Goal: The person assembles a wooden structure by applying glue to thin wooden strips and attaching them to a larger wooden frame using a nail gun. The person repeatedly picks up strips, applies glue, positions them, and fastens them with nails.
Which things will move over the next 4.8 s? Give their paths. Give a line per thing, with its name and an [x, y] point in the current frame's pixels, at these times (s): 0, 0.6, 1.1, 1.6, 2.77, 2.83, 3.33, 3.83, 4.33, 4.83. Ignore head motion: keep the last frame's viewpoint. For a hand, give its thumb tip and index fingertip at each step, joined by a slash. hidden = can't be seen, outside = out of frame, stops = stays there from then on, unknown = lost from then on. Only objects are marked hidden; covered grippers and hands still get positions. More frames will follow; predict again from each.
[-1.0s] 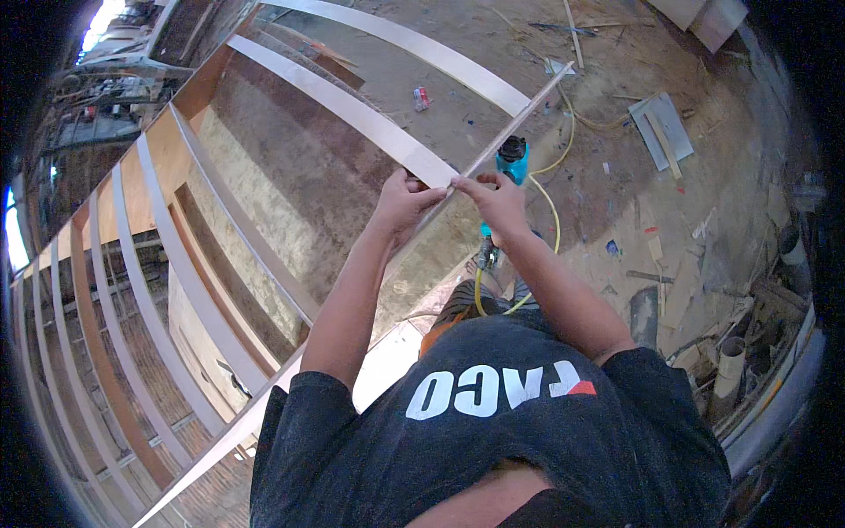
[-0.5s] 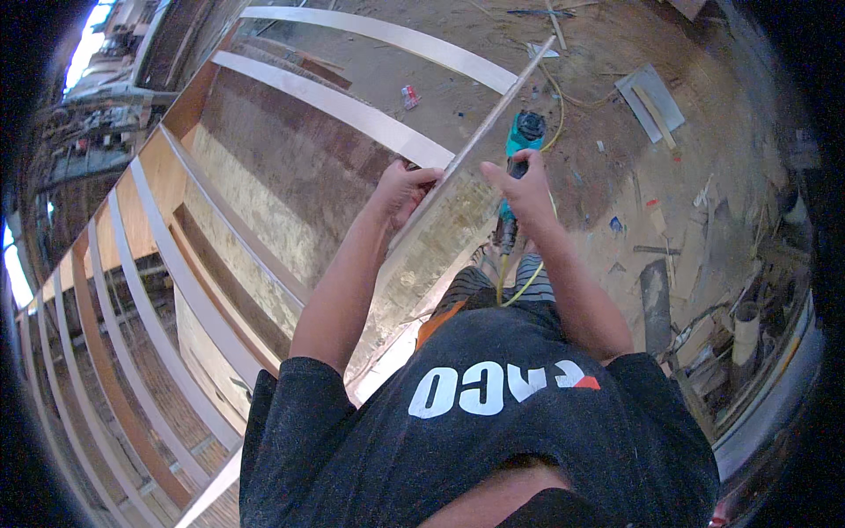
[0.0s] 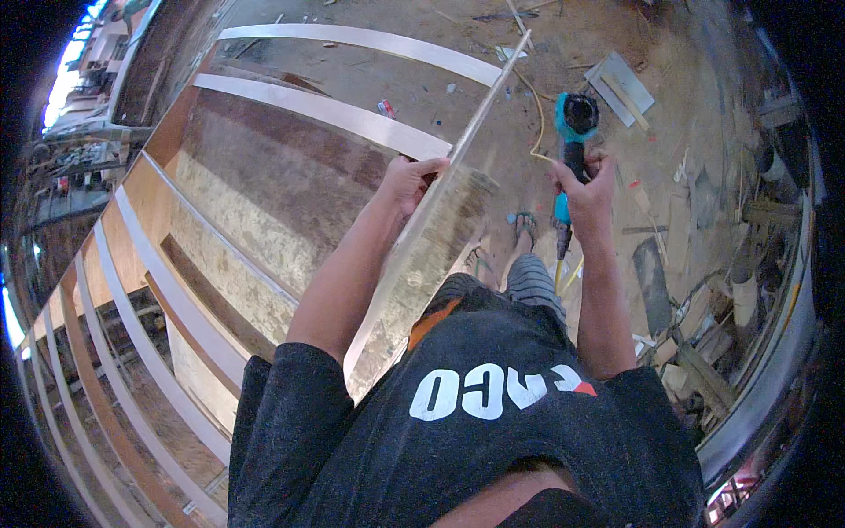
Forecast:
teal pneumatic nail gun: [573, 152] [534, 145] [556, 118] [534, 121] [724, 164] [732, 158] hidden hidden hidden outside
thin pale wooden strip: [330, 112] [316, 102] [308, 105] [300, 108] [286, 137] stops
left hand: [447, 164]/[443, 162] [336, 103]/[354, 110] [313, 88]/[308, 99] [310, 94]/[302, 102] [275, 84]/[271, 97] [280, 82]/[278, 93] outside/[316, 2] outside outside [230, 56]/[233, 63]
right hand: [558, 162]/[583, 160] [514, 150]/[515, 147] [540, 128]/[541, 130] [522, 134]/[523, 136] [724, 170]/[722, 171] [733, 166]/[731, 167] [750, 55]/[749, 51] outside unknown

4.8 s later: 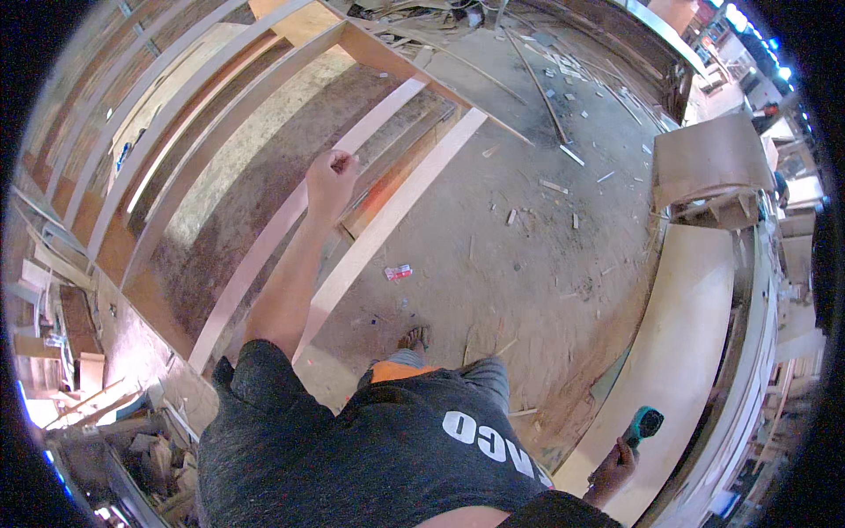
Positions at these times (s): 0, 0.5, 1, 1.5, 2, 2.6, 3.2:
teal pneumatic nail gun: [632, 440] [622, 260] [595, 168] [569, 149] [561, 116] [549, 116] [546, 116]
thin pale wooden strip: [291, 211] [291, 211] [320, 199] [327, 198] [323, 205] [334, 204] [335, 197]
left hand: [356, 158]/[351, 162] [401, 88]/[385, 93] [422, 83]/[397, 99] [431, 86]/[408, 102] [430, 86]/[417, 99] [421, 89]/[411, 103] [430, 88]/[407, 100]
right hand: [617, 447]/[620, 441] [618, 271]/[618, 268] [597, 176]/[595, 176] [575, 155]/[572, 154] [564, 121]/[561, 121] [555, 122]/[551, 121] [552, 122]/[547, 121]

